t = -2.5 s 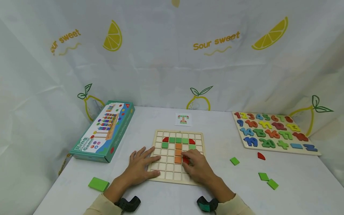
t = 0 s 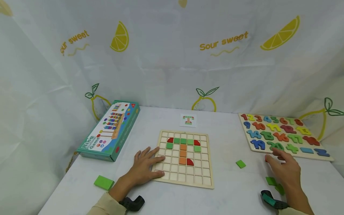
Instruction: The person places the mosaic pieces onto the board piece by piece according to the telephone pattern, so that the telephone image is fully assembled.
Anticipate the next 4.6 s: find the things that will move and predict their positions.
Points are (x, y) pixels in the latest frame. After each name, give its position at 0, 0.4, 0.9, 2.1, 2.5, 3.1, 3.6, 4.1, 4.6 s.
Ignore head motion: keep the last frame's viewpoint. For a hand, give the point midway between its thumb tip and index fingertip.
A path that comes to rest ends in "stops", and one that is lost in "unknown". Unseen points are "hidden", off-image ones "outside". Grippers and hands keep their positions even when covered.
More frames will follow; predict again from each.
red quarter-circle tile: (267, 159) (268, 159) (265, 159) (259, 145) (243, 143) (212, 141) (187, 147) (177, 154) (176, 158)
right hand: (276, 153) (273, 157) (271, 159) (265, 145) (250, 143) (218, 142) (191, 147) (181, 153) (179, 158)

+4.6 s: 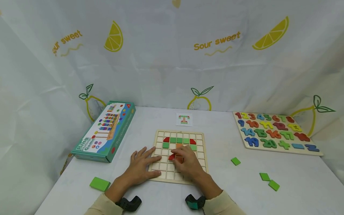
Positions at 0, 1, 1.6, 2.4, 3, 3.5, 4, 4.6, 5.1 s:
green square tile: (235, 161) (235, 161) (235, 161) (235, 161) (236, 160) (235, 158) (228, 153) (210, 153) (195, 156)
right hand: (175, 157) (178, 154) (208, 144) (239, 149) (238, 159) (240, 157) (233, 153) (214, 153) (199, 157)

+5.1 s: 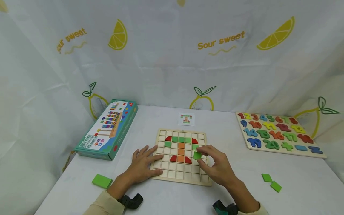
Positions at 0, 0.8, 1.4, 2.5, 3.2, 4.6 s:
green square tile: (197, 155) (189, 166) stops
green square tile: (267, 177) (267, 177) (267, 177) (267, 177) (267, 177) (266, 165)
right hand: (201, 156) (192, 166) (192, 166) (249, 153) (264, 172) (267, 163)

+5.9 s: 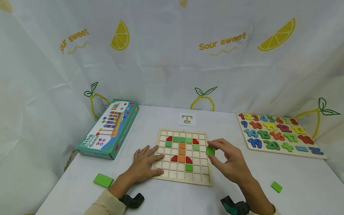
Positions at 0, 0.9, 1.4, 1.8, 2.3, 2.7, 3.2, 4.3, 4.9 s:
green square tile: (211, 151) (184, 161) (182, 165) stops
right hand: (212, 150) (185, 161) (182, 165) (182, 165) (183, 163) (202, 156) (235, 159) (278, 175) (277, 184)

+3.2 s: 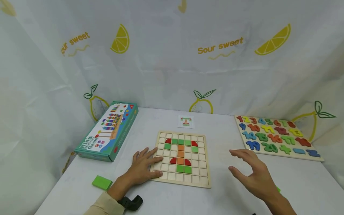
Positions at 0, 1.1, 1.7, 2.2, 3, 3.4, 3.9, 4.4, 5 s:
green square tile: (278, 189) (278, 189) (275, 187) (276, 179) (262, 159) (239, 153) (215, 149) (195, 152) (178, 158)
right hand: (233, 160) (276, 176) (275, 186) (281, 179) (266, 159) (243, 153) (218, 150) (197, 152) (180, 157)

